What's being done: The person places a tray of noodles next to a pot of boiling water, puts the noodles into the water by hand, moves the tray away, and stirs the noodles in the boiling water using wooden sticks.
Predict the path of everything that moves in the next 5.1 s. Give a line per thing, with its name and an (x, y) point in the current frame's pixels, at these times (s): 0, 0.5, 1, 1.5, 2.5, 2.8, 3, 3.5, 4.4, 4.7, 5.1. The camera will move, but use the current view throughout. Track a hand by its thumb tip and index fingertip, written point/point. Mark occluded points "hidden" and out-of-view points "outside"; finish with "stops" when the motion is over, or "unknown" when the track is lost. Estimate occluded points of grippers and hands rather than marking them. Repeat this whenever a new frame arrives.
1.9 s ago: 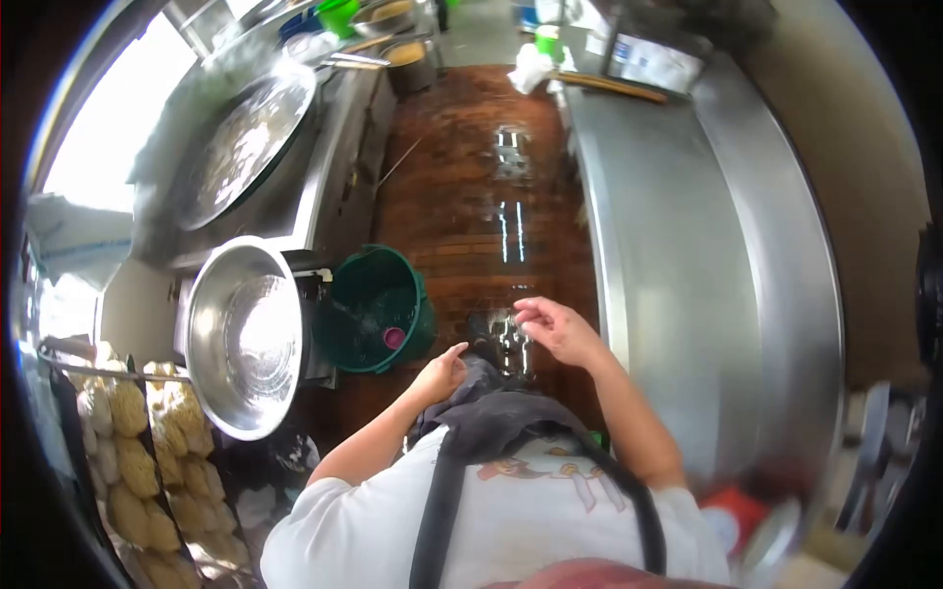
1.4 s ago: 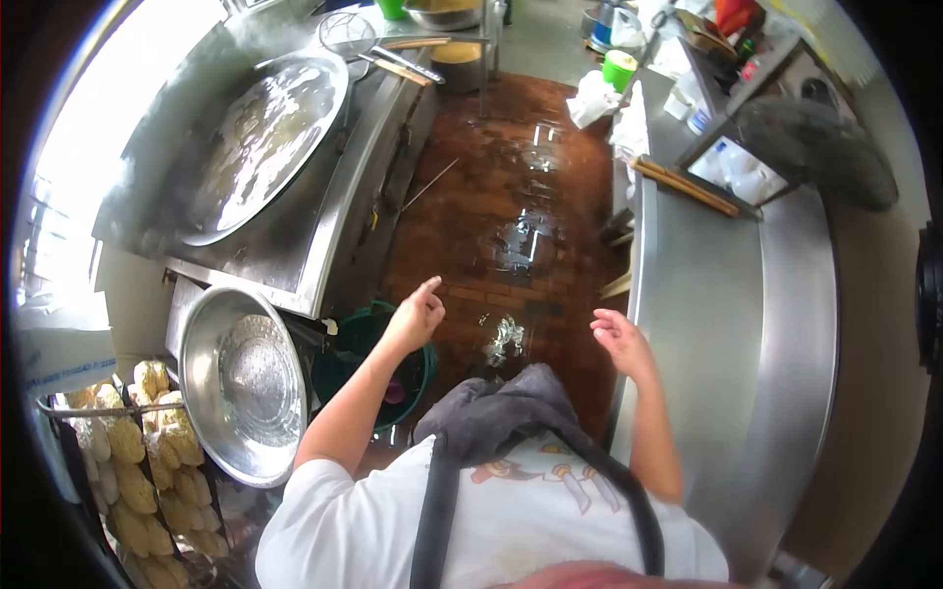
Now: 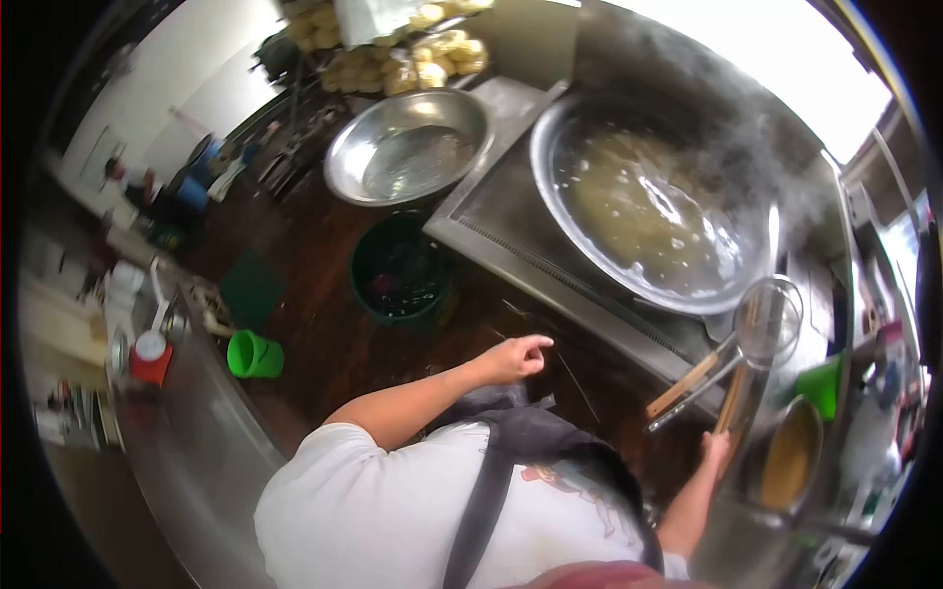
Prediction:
long wooden stick: (731, 395) (736, 399) (737, 427) (732, 388) (732, 416) (735, 462) (738, 481) (586, 279) (450, 209) (500, 235) (509, 238)
long wooden stick: (738, 398) (744, 399) (745, 428) (737, 392) (739, 416) (743, 461) (753, 473) (603, 267) (580, 222) (682, 253) (711, 293)
wire strainer with wooden handle: (741, 339) (741, 339) (741, 339) (744, 336) (756, 318) (751, 310) (743, 324) stops
left hand: (540, 365)/(550, 343) (537, 401)/(543, 375) (605, 403)/(588, 386) (661, 408)/(637, 403) (672, 381)/(667, 391) (669, 380)/(659, 384) (665, 377)/(645, 372) (609, 344)/(615, 371) (413, 281)/(419, 267) (432, 298)/(445, 276) (440, 298)/(455, 275)
right hand: (704, 434)/(726, 430) (713, 449)/(721, 447) (707, 486)/(717, 487) (697, 454)/(713, 454) (704, 503)/(717, 498) (722, 578)/(728, 570) outside (648, 429)/(660, 408) (582, 317)/(586, 322) (689, 370)/(696, 381) (714, 406)/(716, 421)

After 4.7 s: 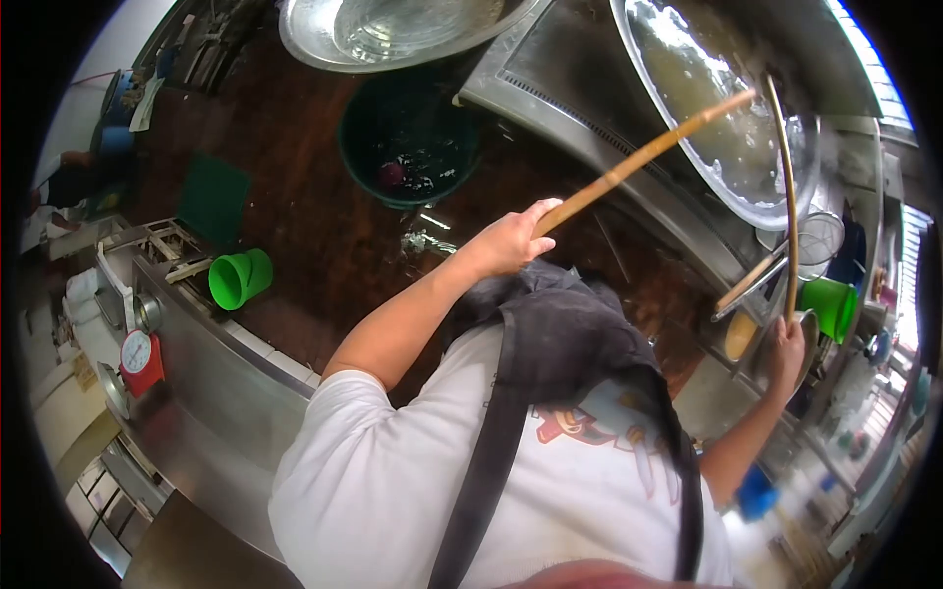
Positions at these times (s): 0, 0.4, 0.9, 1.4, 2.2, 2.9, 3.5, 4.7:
long wooden stick: (641, 158) (652, 164) (553, 99) (571, 98) (568, 93) (572, 95) (544, 102) (712, 83)
long wooden stick: (790, 199) (801, 240) (659, 115) (586, 96) (578, 90) (584, 94) (637, 112) (795, 202)
large dark green bucket: (410, 140) (410, 140) (410, 140) (410, 140) (416, 146) (404, 132) (430, 128) (430, 128)
left hand: (552, 242)/(553, 201) (561, 240)/(568, 199) (532, 215)/(511, 187) (490, 165)/(492, 169) (372, 187)/(363, 184) (409, 185)/(400, 184) (501, 207)/(488, 213) (677, 77)/(670, 73)
right hand: (782, 318)/(782, 325) (790, 348)/(786, 357) (668, 255)/(667, 275) (539, 169)/(569, 170) (549, 178)/(567, 176) (533, 175)/(557, 181) (625, 208)/(637, 205) (799, 253)/(801, 255)

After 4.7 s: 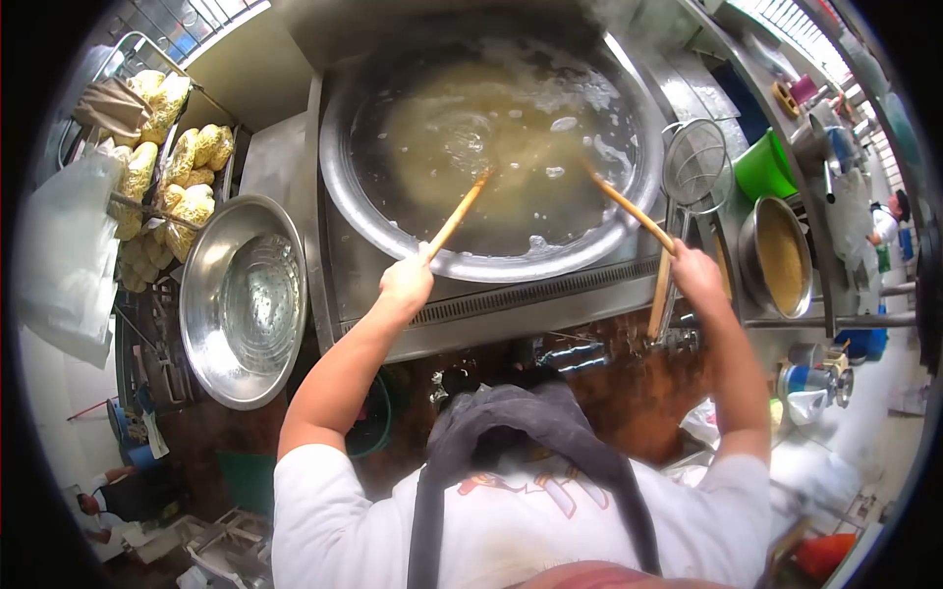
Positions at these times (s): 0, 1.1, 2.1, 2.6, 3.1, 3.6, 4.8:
long wooden stick: (458, 215) (488, 255) (422, 237) (481, 147) (474, 241) (437, 293) (479, 168)
long wooden stick: (634, 211) (645, 208) (573, 205) (581, 134) (575, 192) (576, 234) (583, 144)
left hand: (423, 260)/(421, 254) (459, 310)/(463, 291) (408, 265)/(405, 269) (464, 193)/(464, 185) (450, 296)/(454, 271) (405, 348)/(407, 325) (462, 196)/(459, 191)
right hand: (677, 257)/(682, 252) (689, 251)/(693, 249) (608, 241)/(616, 235) (593, 160)/(598, 166) (613, 213)/(610, 209) (630, 266)/(627, 258) (609, 160)/(611, 176)

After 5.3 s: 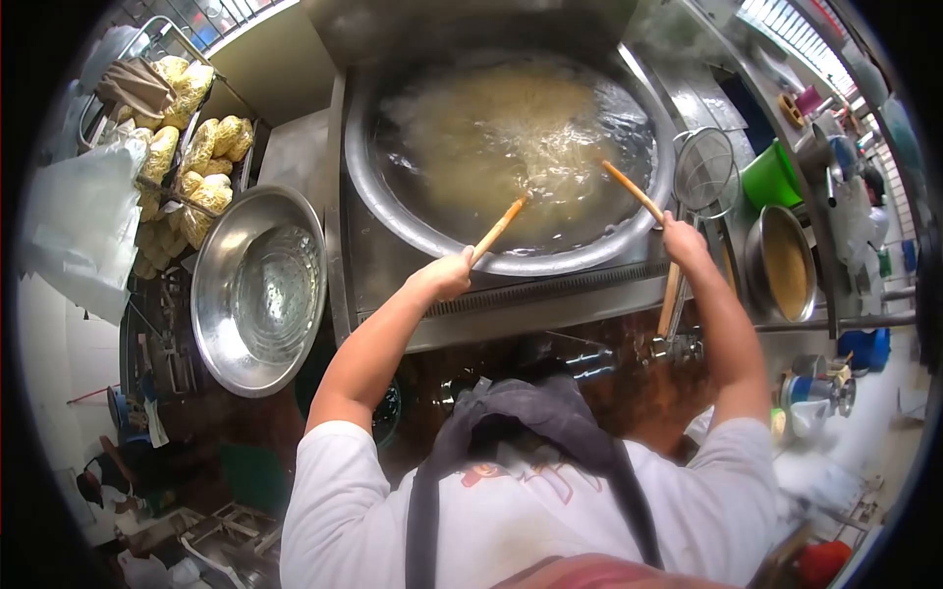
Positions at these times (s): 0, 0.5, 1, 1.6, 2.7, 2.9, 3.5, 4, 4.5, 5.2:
long wooden stick: (497, 231) (380, 255) (436, 201) (430, 215) (460, 233) (501, 214) (526, 209) (485, 270) (359, 297) (420, 231)
long wooden stick: (635, 193) (626, 209) (549, 179) (558, 165) (672, 229) (630, 205) (626, 162) (673, 209) (562, 249) (655, 213)
left hand: (463, 276)/(467, 258) (316, 346)/(317, 306) (417, 234)/(414, 236) (408, 273)/(407, 243) (422, 301)/(420, 273) (478, 259)/(475, 242) (496, 252)/(497, 234) (435, 331)/(444, 298) (311, 422)/(304, 380) (350, 331)/(351, 291)
right hand: (669, 217)/(672, 229) (714, 308)/(709, 275) (574, 196)/(576, 213) (592, 190)/(587, 184) (724, 281)/(724, 280) (658, 236)/(659, 242) (654, 190)/(655, 189) (743, 299)/(747, 286) (598, 300)/(603, 286) (752, 287)/(745, 252)

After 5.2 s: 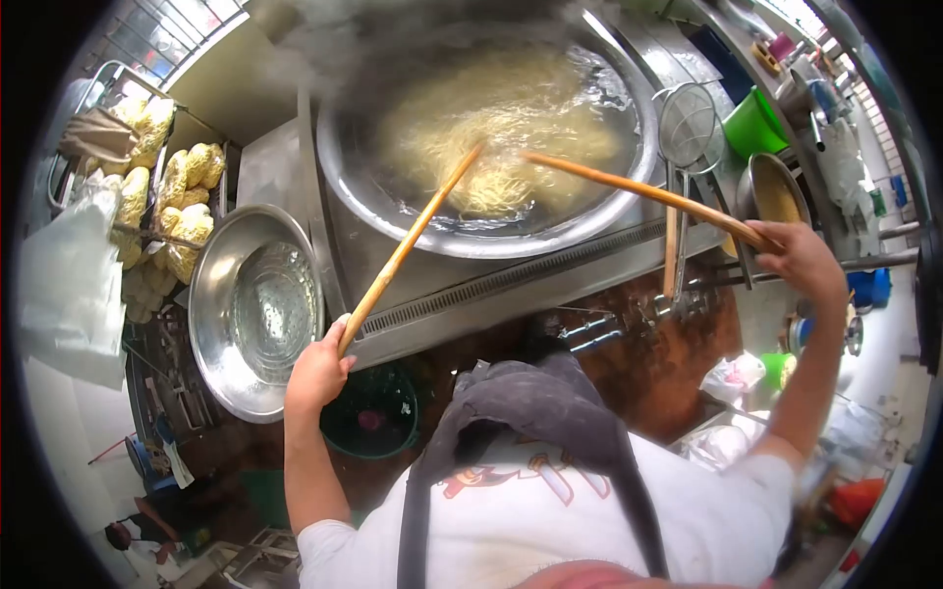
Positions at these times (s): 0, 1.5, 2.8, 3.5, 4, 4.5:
long wooden stick: (408, 243) (496, 236) (447, 159) (358, 273) (360, 239) (467, 193)
long wooden stick: (651, 191) (648, 162) (516, 138) (516, 193) (580, 198) (662, 164)
left hand: (355, 358)/(348, 317) (462, 298)/(464, 266) (440, 188)/(436, 188) (345, 391)/(327, 355) (332, 364)/(318, 323) (444, 248)/(435, 226)
right hand: (758, 261)/(748, 225) (698, 192)/(692, 188) (536, 147)/(541, 156) (562, 218)/(555, 209) (683, 251)/(675, 227) (703, 198)/(703, 200)

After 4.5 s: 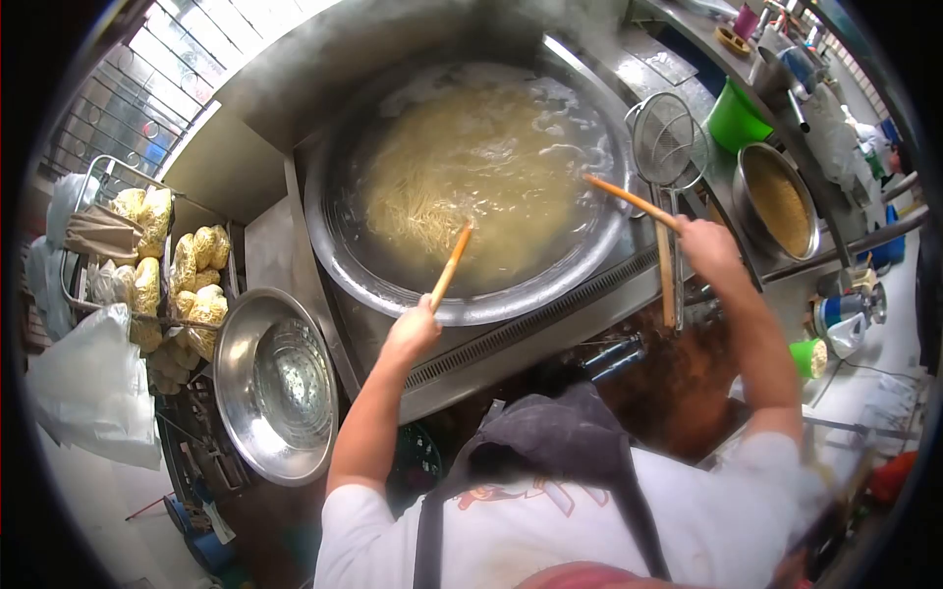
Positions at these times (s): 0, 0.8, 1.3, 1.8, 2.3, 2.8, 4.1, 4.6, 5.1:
long wooden stick: (449, 268) (485, 229) (455, 290) (382, 358) (359, 342) (349, 356) (480, 272) (453, 363) (381, 426)
long wooden stick: (635, 202) (567, 160) (633, 196) (612, 243) (528, 279) (586, 275) (580, 190) (610, 235) (522, 314)
left hand: (435, 324)/(425, 304) (458, 277)/(459, 256) (412, 365)/(416, 333) (341, 467)/(338, 453) (340, 464)/(335, 450) (334, 452)/(322, 430) (467, 315)/(467, 302) (428, 428)/(423, 399) (375, 509)/(367, 499)
right hand: (683, 229)/(685, 229) (598, 174)/(597, 178) (695, 239)/(692, 235) (678, 287)/(677, 278) (586, 318)/(586, 304) (710, 329)/(706, 304) (625, 213)/(626, 209) (712, 313)/(718, 294) (579, 352)/(581, 337)

